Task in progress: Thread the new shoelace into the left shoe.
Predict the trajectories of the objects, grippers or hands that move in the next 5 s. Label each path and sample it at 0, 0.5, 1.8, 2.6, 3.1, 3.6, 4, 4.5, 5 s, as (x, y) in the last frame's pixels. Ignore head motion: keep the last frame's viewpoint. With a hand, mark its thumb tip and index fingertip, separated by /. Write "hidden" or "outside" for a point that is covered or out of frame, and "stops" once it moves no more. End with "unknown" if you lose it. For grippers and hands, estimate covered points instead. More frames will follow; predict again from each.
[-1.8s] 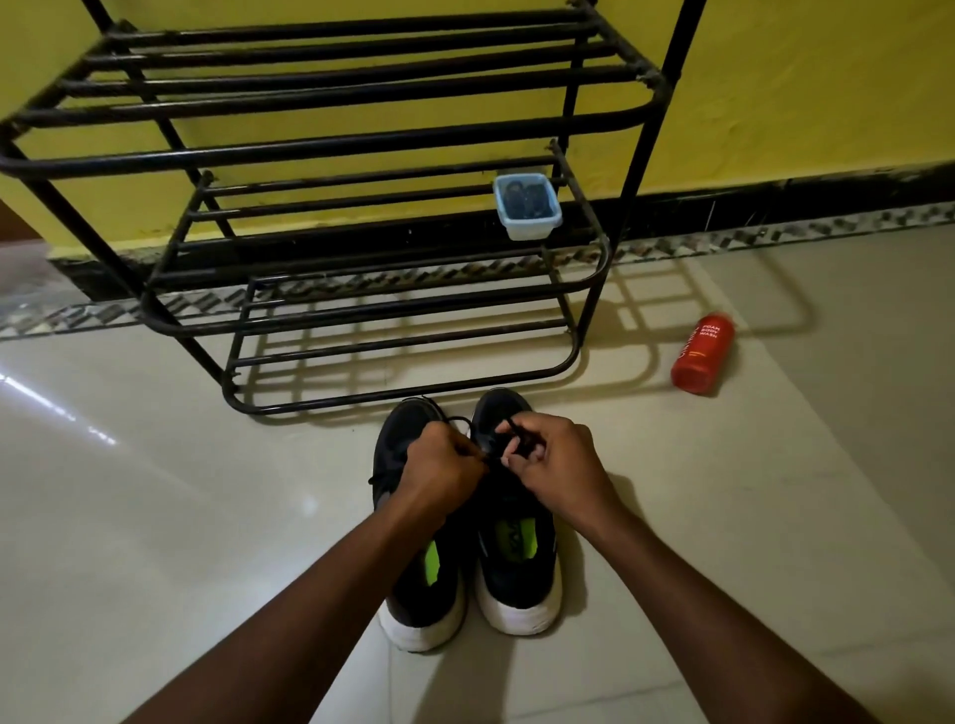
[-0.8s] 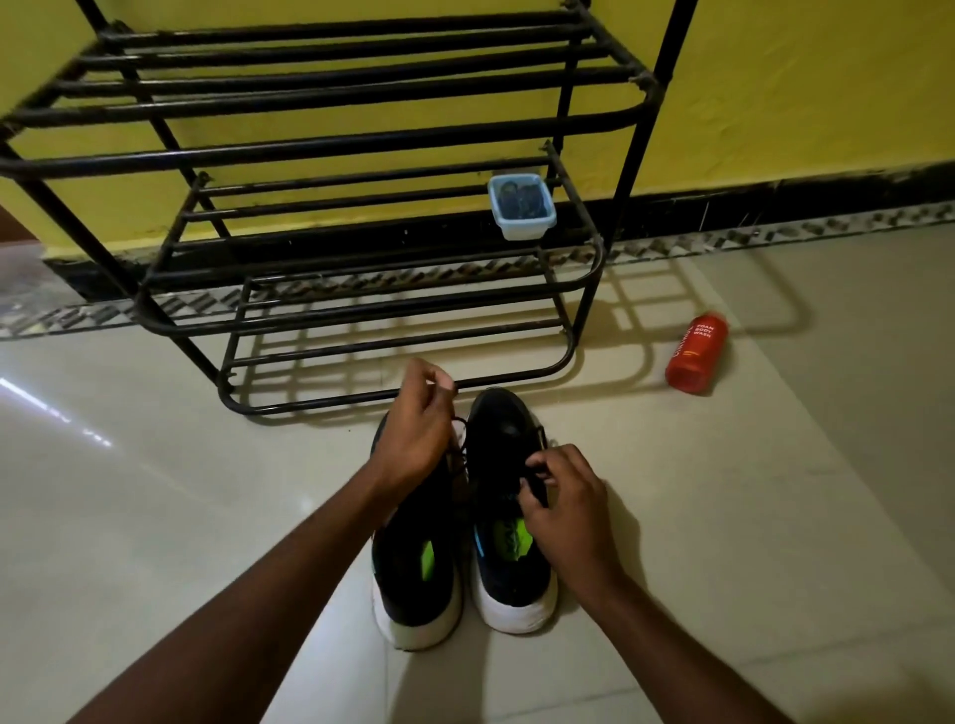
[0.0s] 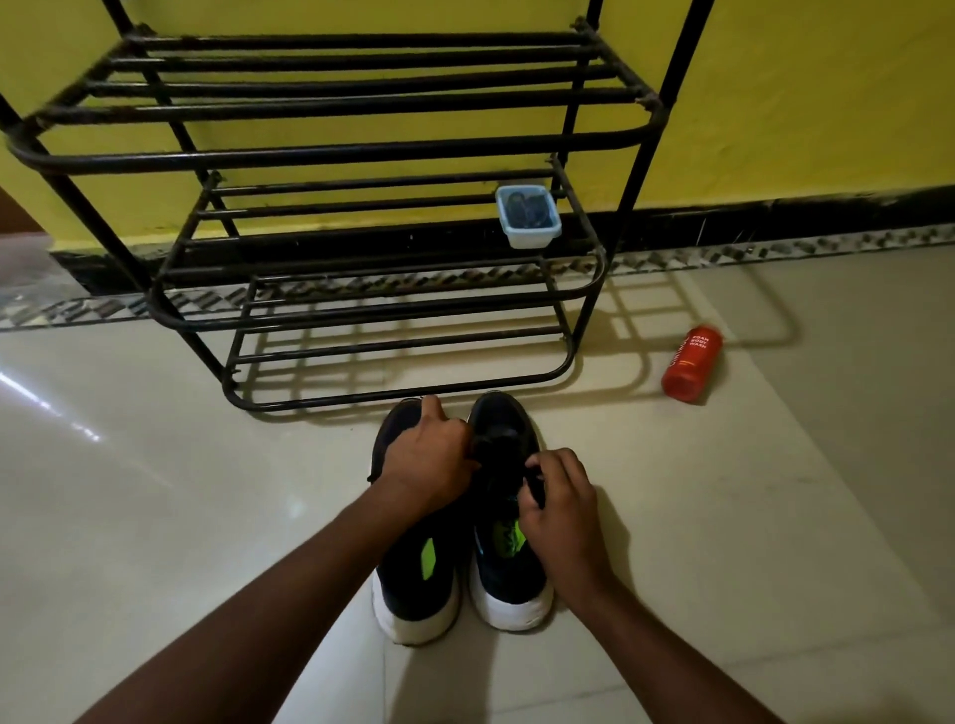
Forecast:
black shoelace: (492, 448) (490, 435) (478, 414) (516, 451) (520, 453) (523, 456) (526, 458) (551, 458) (573, 470)
left hand: (475, 461)/(464, 445) (480, 415)/(485, 416) (465, 434)/(455, 437) (510, 450)/(511, 459) (515, 450)/(519, 454) (513, 454)/(514, 465) (520, 455)/(525, 454) (514, 469)/(485, 439) (508, 464)/(474, 433)
right hand: (526, 487)/(527, 467) (514, 462)/(521, 427) (506, 473)/(521, 454) (535, 467)/(537, 457) (534, 465)/(537, 455) (536, 465)/(537, 456) (541, 457)/(541, 452) (587, 444)/(587, 414) (591, 416)/(590, 429)

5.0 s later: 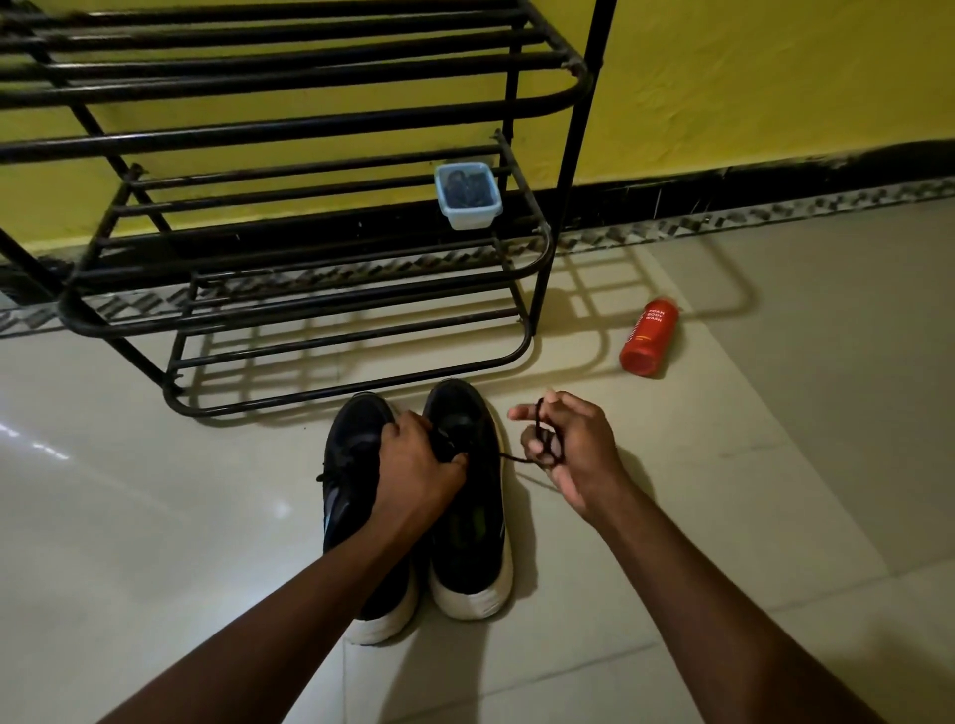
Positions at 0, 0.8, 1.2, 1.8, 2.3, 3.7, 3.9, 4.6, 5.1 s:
black shoelace: (525, 454) (516, 410) (516, 408) (536, 381) (504, 439) (454, 445) (455, 447) (446, 449) (443, 448)
left hand: (462, 452)/(427, 424) (515, 448)/(510, 387) (487, 410)/(484, 396) (484, 388)/(487, 399) (462, 426)/(455, 394) (435, 471)/(433, 465) (440, 468)/(438, 469) (435, 467)/(438, 467) (428, 464)/(435, 461)
right hand: (542, 398)/(540, 411) (527, 355)/(522, 360) (543, 410)/(537, 420) (591, 394)/(571, 397) (517, 458)/(529, 482) (462, 453)/(457, 453) (455, 459)/(457, 461) (451, 454)/(455, 440) (453, 461)/(456, 458)

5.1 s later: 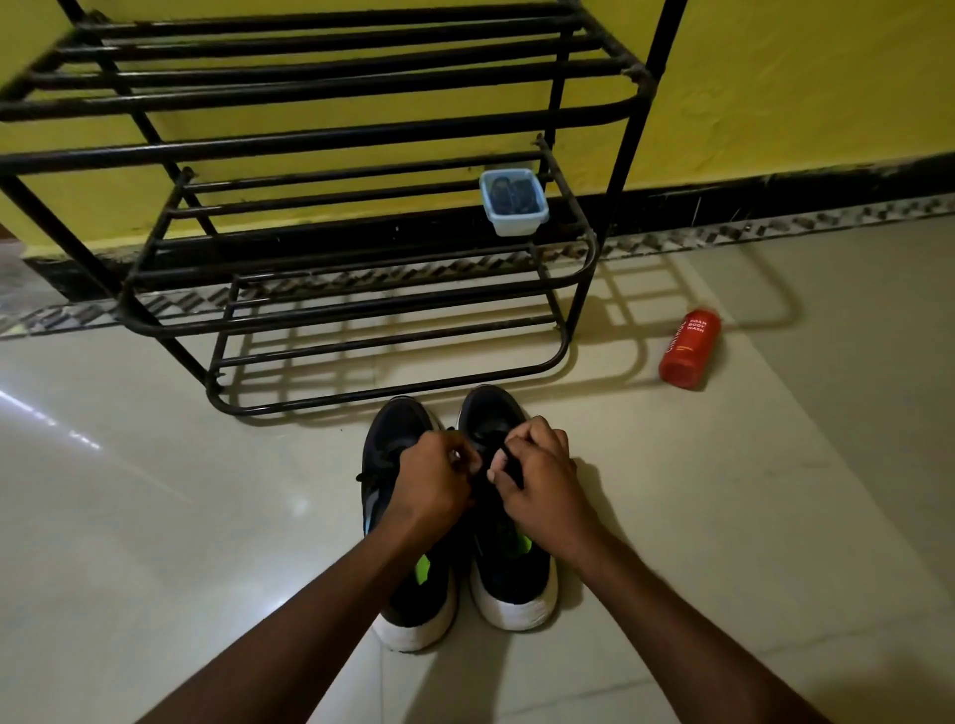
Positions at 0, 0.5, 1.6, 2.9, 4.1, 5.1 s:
black shoelace: (483, 455) (457, 423) (490, 441) (484, 424) (522, 460) (546, 453)
left hand: (468, 471)/(475, 468) (423, 393)/(420, 393) (474, 429)/(480, 425) (475, 440)/(466, 443) (518, 461)/(521, 466) (516, 477)/(475, 432)
right hand: (493, 469)/(496, 466) (511, 479)/(526, 459) (510, 483)/(523, 439) (508, 483)/(516, 450) (541, 468)/(545, 458) (563, 450)/(569, 465)

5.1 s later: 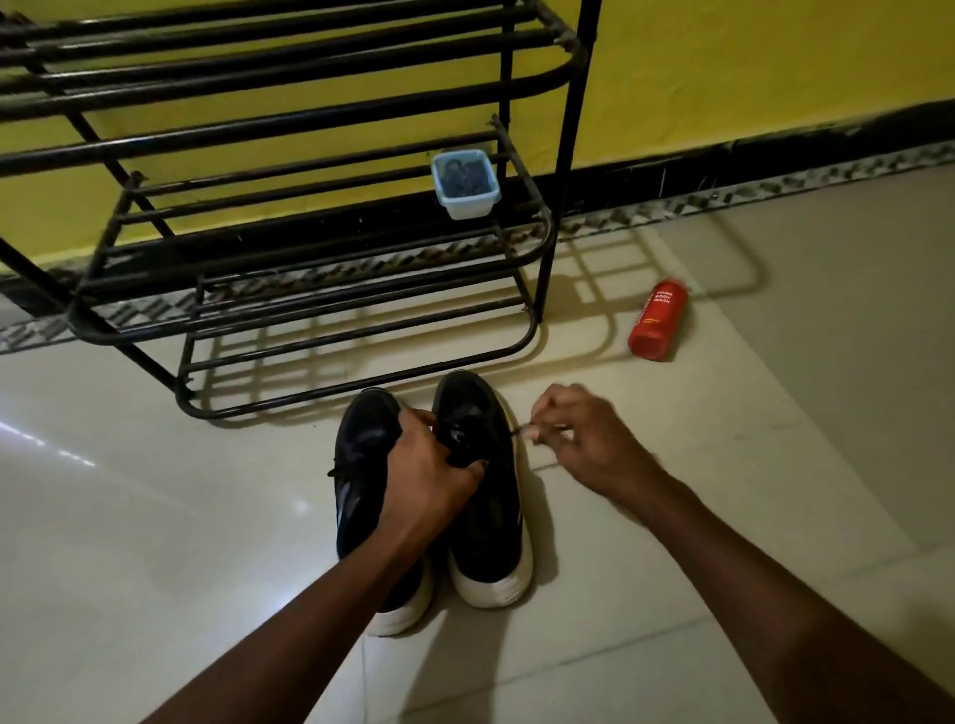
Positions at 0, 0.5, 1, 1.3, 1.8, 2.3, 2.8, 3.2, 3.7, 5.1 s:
black shoelace: (512, 433) (527, 441) (542, 401) (514, 410) (509, 400) (490, 406) (460, 448) stops
left hand: (484, 458)/(441, 418) (483, 455)/(456, 434) (507, 392)/(510, 390) (458, 375)/(465, 380) (464, 481)/(456, 467) (444, 473)/(449, 468) (445, 467)/(448, 469) (448, 463)/(450, 471) (446, 467)/(451, 466) (439, 462)/(447, 469)
right hand: (528, 429)/(535, 443) (544, 439)/(525, 423) (562, 415)/(556, 411) (556, 455)/(560, 464) (521, 423)/(516, 429) (492, 451)/(492, 446) (462, 461)/(470, 454) (453, 454)/(467, 449) (473, 457)/(461, 439) (465, 469)/(478, 444)

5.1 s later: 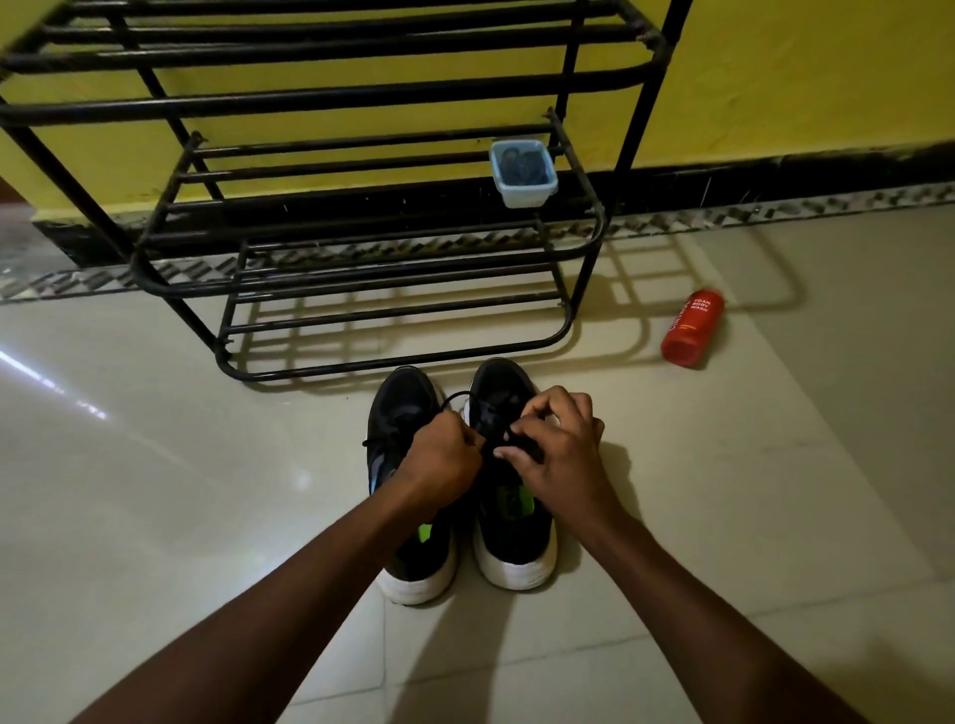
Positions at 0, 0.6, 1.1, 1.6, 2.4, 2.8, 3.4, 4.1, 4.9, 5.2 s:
black shoelace: (492, 430) (481, 419) (486, 419) (494, 417) (499, 408) (472, 389) (515, 436) (524, 438) stops
left hand: (473, 444)/(481, 452) (476, 400)/(459, 408) (473, 419)/(477, 406) (489, 427)/(479, 433) (392, 371)/(401, 369) (447, 382)/(450, 387) (508, 444)/(515, 434) (525, 440)/(532, 437) (523, 443)/(514, 421) (520, 444)/(517, 429)
right hand: (498, 454)/(513, 430) (520, 461)/(543, 431) (520, 456)/(542, 426) (513, 456)/(536, 421) (541, 359)/(541, 354) (523, 427)/(543, 426) (539, 443)/(538, 441) stops

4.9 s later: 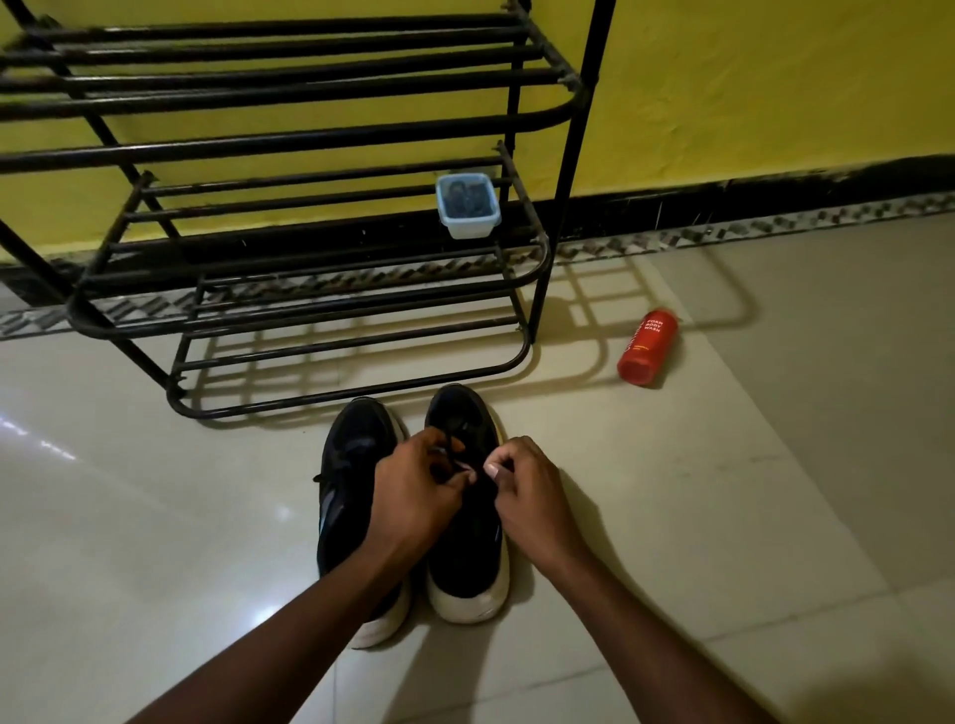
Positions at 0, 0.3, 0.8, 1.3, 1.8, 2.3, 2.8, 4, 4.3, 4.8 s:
black shoelace: (475, 464) (475, 468) (490, 457) (511, 457) (500, 468) (491, 436) (497, 390) (500, 388) (506, 455) (485, 479)
left hand: (474, 472)/(464, 450) (471, 473)/(468, 458) (466, 479)/(449, 458) (464, 476)/(450, 472) (412, 414)/(438, 415) (431, 399)/(441, 413) (430, 334)/(446, 340) (401, 304)/(426, 320) (424, 418)/(443, 400) (460, 466)/(458, 458)
right hand: (494, 468)/(485, 470) (489, 465)/(485, 470) (500, 449)/(501, 446) (501, 441)/(513, 435) (500, 443)/(479, 436) (501, 397)/(491, 398) (498, 304)/(490, 354) (500, 290)/(486, 320) (513, 388)/(512, 365) (484, 493)/(485, 467)

